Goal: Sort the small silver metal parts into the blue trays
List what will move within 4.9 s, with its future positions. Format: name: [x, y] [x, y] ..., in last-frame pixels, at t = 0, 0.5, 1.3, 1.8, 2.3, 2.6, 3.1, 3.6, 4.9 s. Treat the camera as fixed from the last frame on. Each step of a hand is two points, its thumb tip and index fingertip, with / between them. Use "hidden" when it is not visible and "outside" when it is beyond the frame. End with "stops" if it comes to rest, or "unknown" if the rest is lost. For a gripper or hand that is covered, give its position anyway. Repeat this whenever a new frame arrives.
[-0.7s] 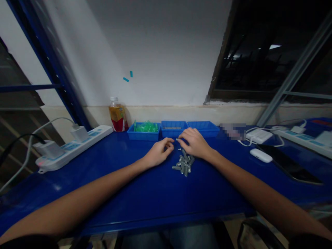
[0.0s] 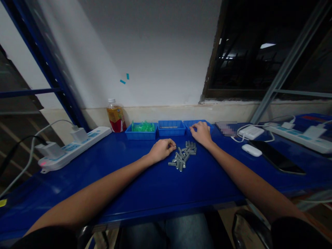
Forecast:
left hand: [175, 148]/[175, 147] [172, 143]/[174, 142] [179, 156]/[178, 155] [174, 143]/[175, 142] [171, 140]/[172, 140] [168, 138]/[168, 137] [169, 138]/[169, 137] [171, 137]/[170, 133] [170, 139]/[171, 137]
right hand: [190, 127]/[191, 129] [176, 143]/[173, 139] [192, 126]/[194, 128] [188, 127]/[191, 130] [184, 132]/[184, 132] [177, 144]/[175, 146] [187, 124]/[189, 125] [173, 134]/[173, 135] [172, 144]/[170, 141]

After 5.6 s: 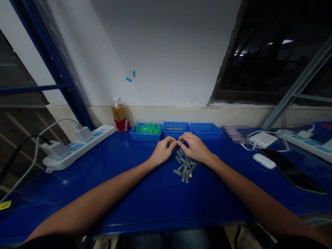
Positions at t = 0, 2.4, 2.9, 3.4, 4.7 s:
silver metal cylinder: hidden [176, 143] [175, 140] [173, 126] hidden
left hand: [176, 142]/[177, 144] [176, 143]/[175, 140] [173, 139]/[171, 136] [183, 161]/[183, 159] [168, 139]/[167, 139]
right hand: [180, 143]/[179, 143] [181, 149]/[179, 141] [176, 140]/[174, 139] [172, 130]/[172, 129] [171, 138]/[168, 136]

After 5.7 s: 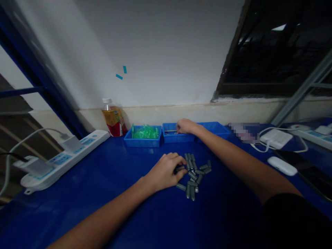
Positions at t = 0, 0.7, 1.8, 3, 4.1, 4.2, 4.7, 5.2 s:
silver metal cylinder: [181, 168] [176, 151] [182, 128] hidden hidden hidden hidden hidden
left hand: [185, 170]/[186, 166] [177, 152]/[178, 150] [185, 168]/[187, 165] [185, 153]/[186, 151] [180, 156]/[183, 157] [181, 155]/[183, 157] [178, 147]/[178, 150] [183, 151]/[183, 152]
right hand: [180, 132]/[179, 131] [179, 128]/[178, 131] [184, 130]/[183, 131] [188, 151]/[188, 157] [169, 130]/[168, 130] [168, 129]/[168, 129] [183, 153]/[182, 150] [185, 154]/[185, 154]

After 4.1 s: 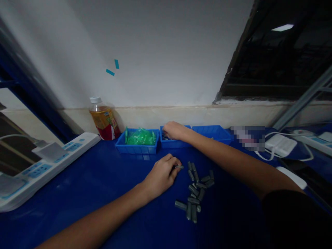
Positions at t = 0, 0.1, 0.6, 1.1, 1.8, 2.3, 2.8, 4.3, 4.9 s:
silver metal cylinder: [179, 167] [180, 167] [179, 160] [181, 162] [183, 162] [190, 134] hidden hidden hidden
silver metal cylinder: hidden hidden hidden hidden hidden [195, 191] [192, 181] [188, 169] [185, 169]
left hand: [179, 167]/[182, 168] [180, 167]/[182, 168] [177, 158]/[177, 162] [183, 164]/[182, 163] [183, 164]/[182, 165] [194, 195]/[194, 188] [188, 181]/[187, 179] [185, 172]/[185, 170] [184, 173]/[186, 167]
right hand: [167, 135]/[166, 135] [166, 134]/[165, 133] [183, 165]/[181, 161] [185, 167]/[184, 166] [185, 168]/[183, 165] [190, 136]/[190, 134] [179, 139]/[179, 138] [191, 174]/[189, 172] [192, 172]/[187, 172]

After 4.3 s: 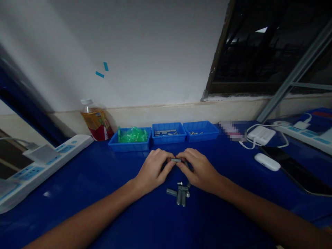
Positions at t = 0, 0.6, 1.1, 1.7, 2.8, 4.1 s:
silver metal cylinder: [176, 160] [174, 160] [175, 161] [172, 130] hidden hidden
left hand: [174, 162]/[174, 161] [173, 163]/[175, 158] [174, 163]/[172, 165] [181, 181]/[176, 180] [185, 161]/[183, 166] [182, 163]/[182, 164]
right hand: [179, 163]/[178, 162] [180, 161]/[176, 162] [180, 162]/[177, 161] [174, 131]/[174, 131] [189, 167]/[187, 166] [188, 168]/[186, 163]

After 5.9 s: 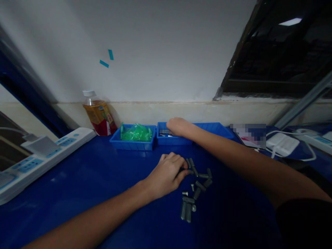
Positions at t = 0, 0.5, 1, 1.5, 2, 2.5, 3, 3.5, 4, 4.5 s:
silver metal cylinder: [189, 172] [179, 151] [178, 148] [165, 130] hidden hidden hidden hidden hidden hidden
pile of silver metal parts: [195, 191] [195, 191] [195, 191] [195, 191] [195, 191] [191, 192] [188, 188] stops
small silver screw: hidden hidden hidden hidden hidden hidden hidden hidden [184, 183] [202, 137]
left hand: [189, 172]/[186, 171] [176, 150]/[177, 152] [178, 150]/[177, 148] [191, 177]/[190, 169] [190, 203]/[191, 187] [181, 189]/[181, 183] [176, 173]/[182, 173] [178, 184]/[181, 180] [184, 183]/[180, 184] [181, 185]/[183, 183]
right hand: [169, 132]/[170, 129] [180, 136]/[178, 137] [180, 150]/[178, 150] [166, 133]/[165, 133] [180, 145]/[181, 148] [191, 222]/[182, 167] [188, 196]/[182, 165] [189, 202]/[181, 172] [187, 189]/[185, 188] [207, 140]/[209, 135]

